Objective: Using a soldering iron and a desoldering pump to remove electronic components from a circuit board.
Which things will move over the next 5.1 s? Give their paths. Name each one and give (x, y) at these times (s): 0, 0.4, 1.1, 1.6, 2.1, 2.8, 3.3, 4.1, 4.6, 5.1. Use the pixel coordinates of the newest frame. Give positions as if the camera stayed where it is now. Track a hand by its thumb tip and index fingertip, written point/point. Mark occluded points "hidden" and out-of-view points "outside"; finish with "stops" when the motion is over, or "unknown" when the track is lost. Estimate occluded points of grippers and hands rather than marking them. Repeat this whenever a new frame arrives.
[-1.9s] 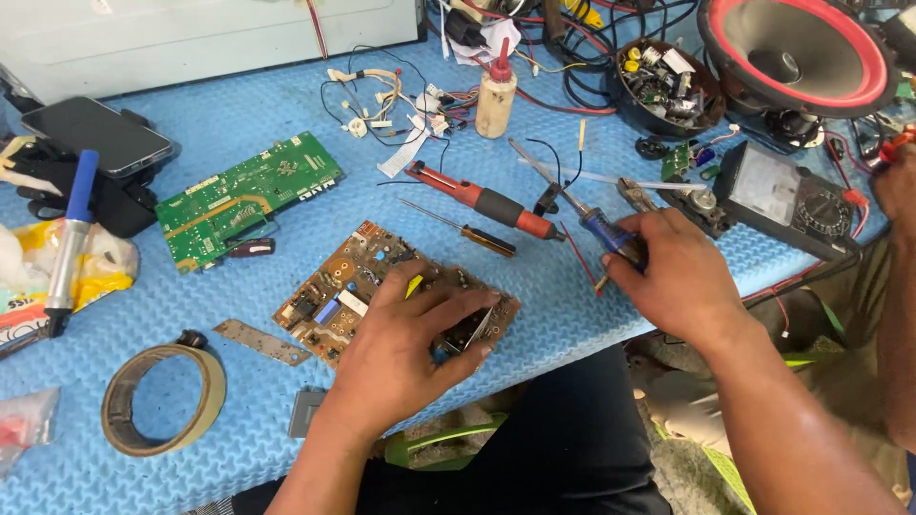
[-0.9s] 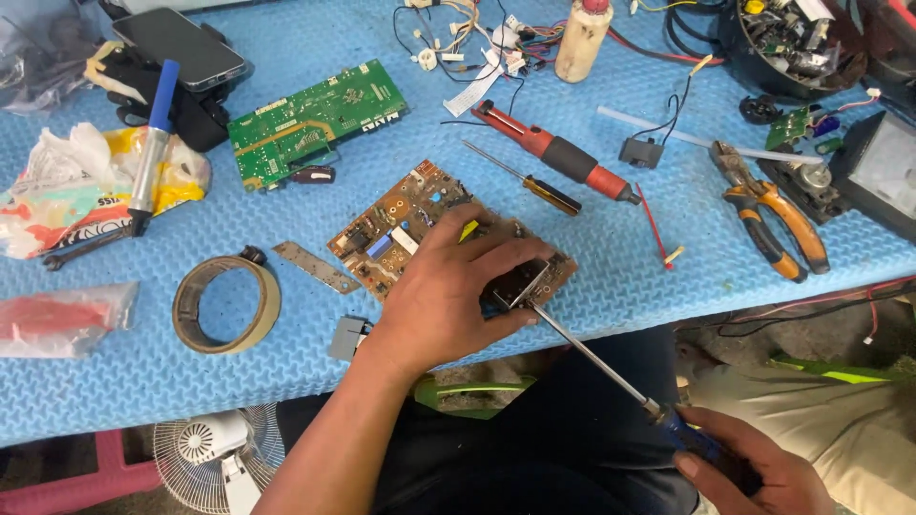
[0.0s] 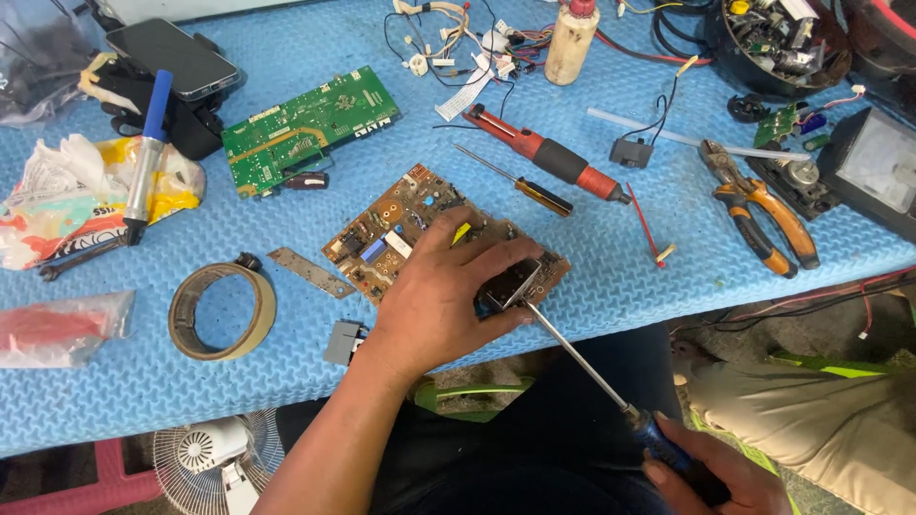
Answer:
blue-handled screwdriver: (630, 412) (660, 402) (667, 411) (651, 403) (660, 405) (659, 400) (662, 394) (658, 396) stops
left hand: (527, 319)/(532, 247) (532, 322)/(525, 242) (532, 321)/(521, 243) (529, 322)/(520, 243) (526, 317)/(520, 245) (528, 317)/(525, 234) (528, 318)/(526, 226) (507, 299)/(542, 283) (522, 287)/(538, 282) (520, 290)/(546, 281)
right hand: (652, 468)/(661, 421) (697, 454)/(685, 396) (719, 445)/(686, 420) (673, 448)/(670, 404) (700, 443)/(678, 423) (717, 434)/(684, 418) (703, 445)/(695, 411) (703, 441)/(692, 416) (683, 447)/(683, 409) (674, 452)/(683, 408)

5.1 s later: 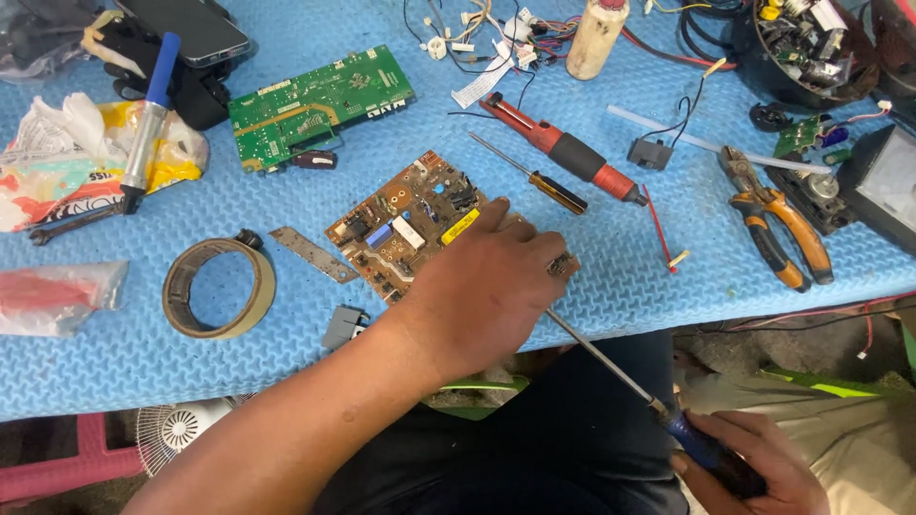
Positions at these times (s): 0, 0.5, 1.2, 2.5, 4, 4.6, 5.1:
left hand: (530, 285)/(557, 278) (520, 292)/(552, 277) (515, 300)/(562, 265) (520, 291)/(562, 266) (529, 287)/(554, 271) (525, 293)/(560, 269) (515, 298)/(562, 265)
right hand: (673, 459)/(685, 416) (686, 456)/(674, 427) (684, 454)/(688, 420) (689, 452)/(688, 412) (696, 449)/(717, 408) (704, 450)/(707, 409) (696, 448)/(705, 403)

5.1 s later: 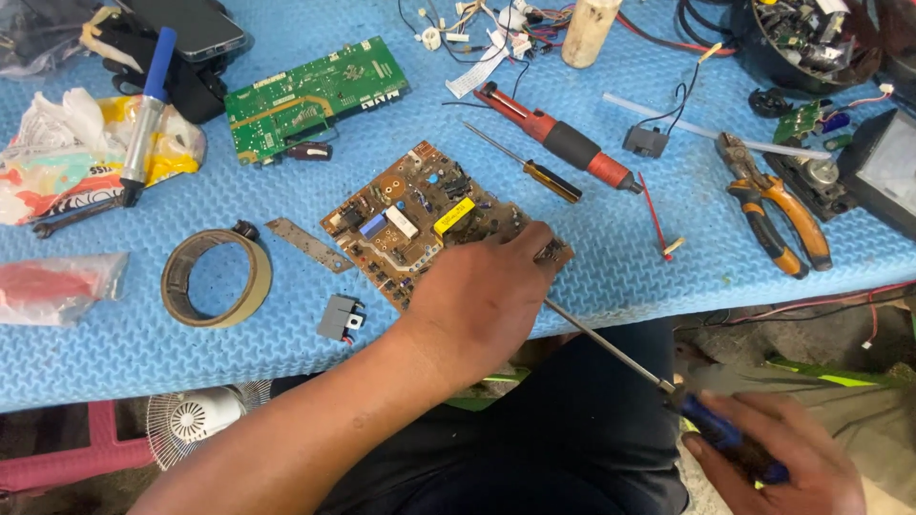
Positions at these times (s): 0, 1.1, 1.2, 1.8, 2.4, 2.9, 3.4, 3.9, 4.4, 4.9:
blue-handled screwdriver: (666, 386) (658, 392) (663, 388) (740, 384) (653, 234) (625, 197) (643, 182) (622, 125) (604, 154) (604, 154)
left hand: (511, 290)/(557, 256) (524, 281)/(549, 264) (527, 281)/(548, 261) (529, 283)/(560, 256) (514, 218)/(519, 218) (462, 108)/(481, 116) (515, 227)/(503, 182) (526, 304)/(461, 197) (523, 290)/(461, 199) (511, 271)/(462, 198)
right hand: (695, 438)/(703, 392) (687, 436)/(697, 399) (699, 429)/(697, 405) (799, 433)/(788, 402) (661, 304)/(674, 268) (652, 247)/(651, 223) (675, 231)/(668, 210) (654, 168)/(667, 124) (544, 269)/(530, 209) (532, 254)/(512, 211)

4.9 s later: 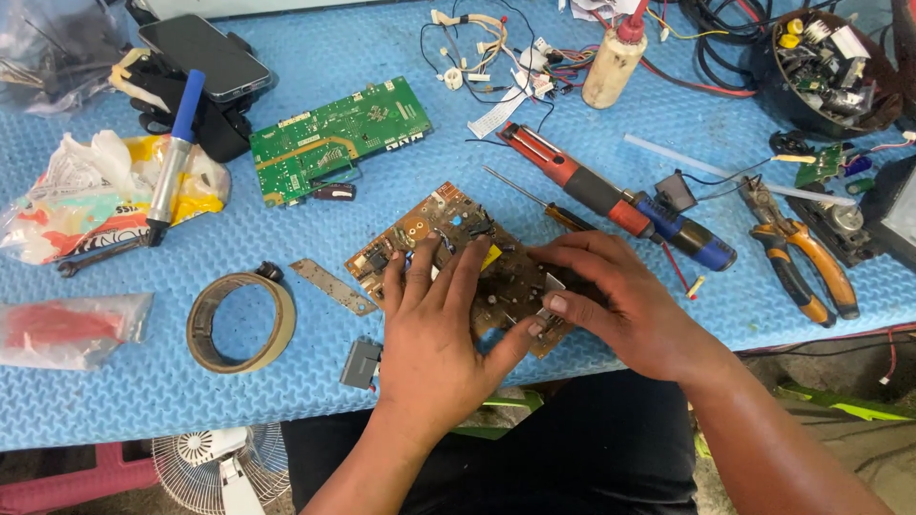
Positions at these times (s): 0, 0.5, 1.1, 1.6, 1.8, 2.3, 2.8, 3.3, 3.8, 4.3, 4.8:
silver metal heat sink: (550, 300) (521, 303) (517, 304) (519, 322) (519, 332) (517, 325) (480, 353) (482, 369) (501, 350) (493, 351) (516, 314)
left hand: (536, 321)/(486, 244) (500, 296)/(485, 245) (495, 300)/(480, 245) (499, 357)/(477, 241) (536, 365)/(474, 238) (536, 360)/(476, 238) (489, 343)/(475, 244) (508, 353)/(474, 245) (532, 372)/(521, 301) (514, 374)/(481, 334) (532, 342)/(497, 291)
right hand: (554, 300)/(533, 253) (520, 285)/(531, 261) (548, 285)/(526, 239) (540, 311)/(500, 277) (551, 322)/(529, 311) (531, 347)/(515, 313) (486, 349)/(469, 310) (491, 388)/(457, 339) (542, 367)/(583, 261) (530, 362)/(564, 274) (533, 353)/(563, 275)

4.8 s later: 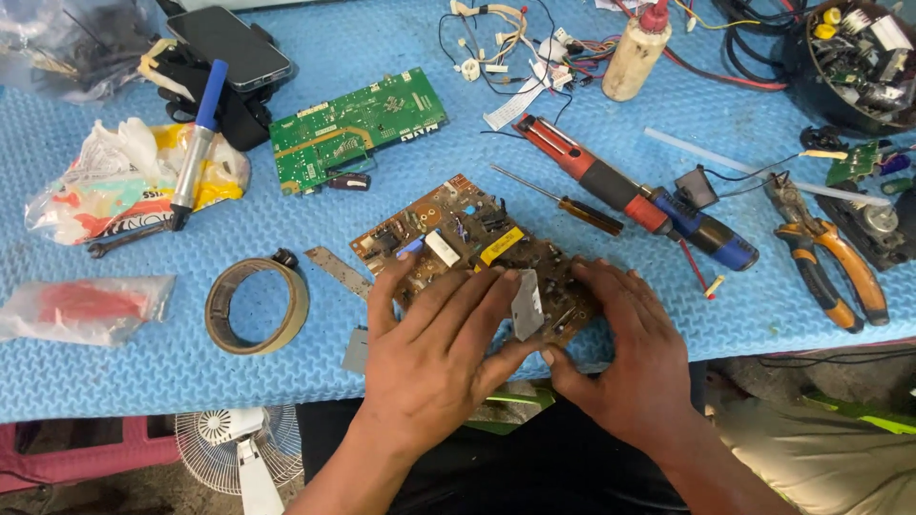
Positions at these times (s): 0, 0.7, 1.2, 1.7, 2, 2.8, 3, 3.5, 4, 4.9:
silver metal heat sink: (527, 305) (518, 311) (513, 336) (521, 354) (516, 357) (483, 371) (488, 374) (515, 388) (530, 371) (528, 310)
left hand: (543, 335)/(510, 282) (522, 361)/(521, 308) (548, 370)/(502, 350) (531, 388)/(529, 343) (516, 383)/(504, 361) (474, 373)/(451, 387) (481, 371)/(471, 379) (507, 380)/(500, 379) (522, 369)/(500, 367) (517, 312)/(510, 318)
right hand: (545, 347)/(579, 269) (542, 350)/(571, 274) (546, 350)/(570, 274) (545, 350)/(570, 273) (545, 352)/(570, 273) (549, 361)/(574, 276) (577, 371)/(580, 307) (559, 378)/(555, 343) (563, 352)/(572, 337) (626, 255)/(626, 210)

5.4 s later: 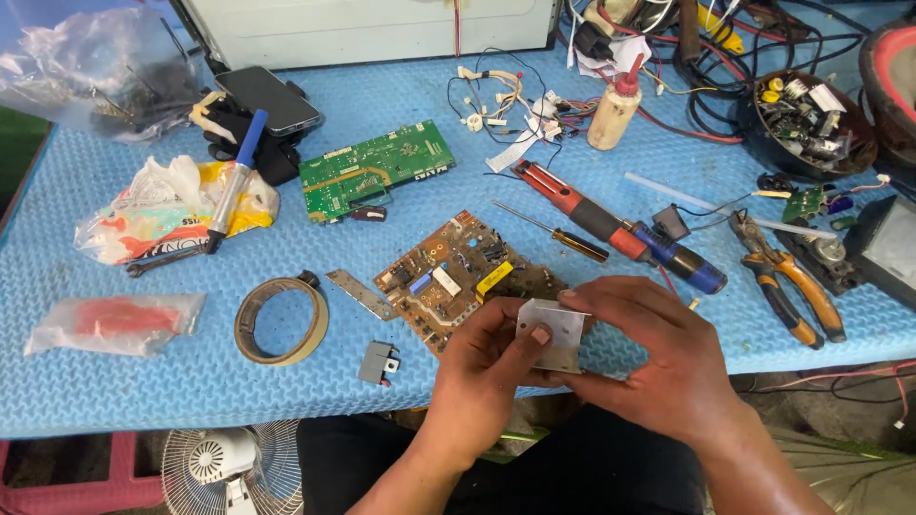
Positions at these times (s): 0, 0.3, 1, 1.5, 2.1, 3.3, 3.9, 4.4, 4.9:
silver metal heat sink: (551, 338) (564, 341) (562, 377) (548, 372) (573, 354) (574, 214) (425, 88) (392, 101) (392, 101)
left hand: (540, 330)/(547, 323) (582, 378)/(549, 279) (580, 418)/(577, 343) (548, 388)/(545, 315) (554, 373)/(558, 350) (508, 340)/(497, 321) (503, 334)/(488, 310) (503, 334)/(492, 315) (500, 340)/(489, 318)
right hand: (556, 365)/(568, 297) (570, 374)/(581, 310) (564, 410)/(578, 333) (573, 392)/(574, 338) (585, 363)/(576, 343) (586, 204)/(564, 196) (501, 21)/(499, 1) unknown

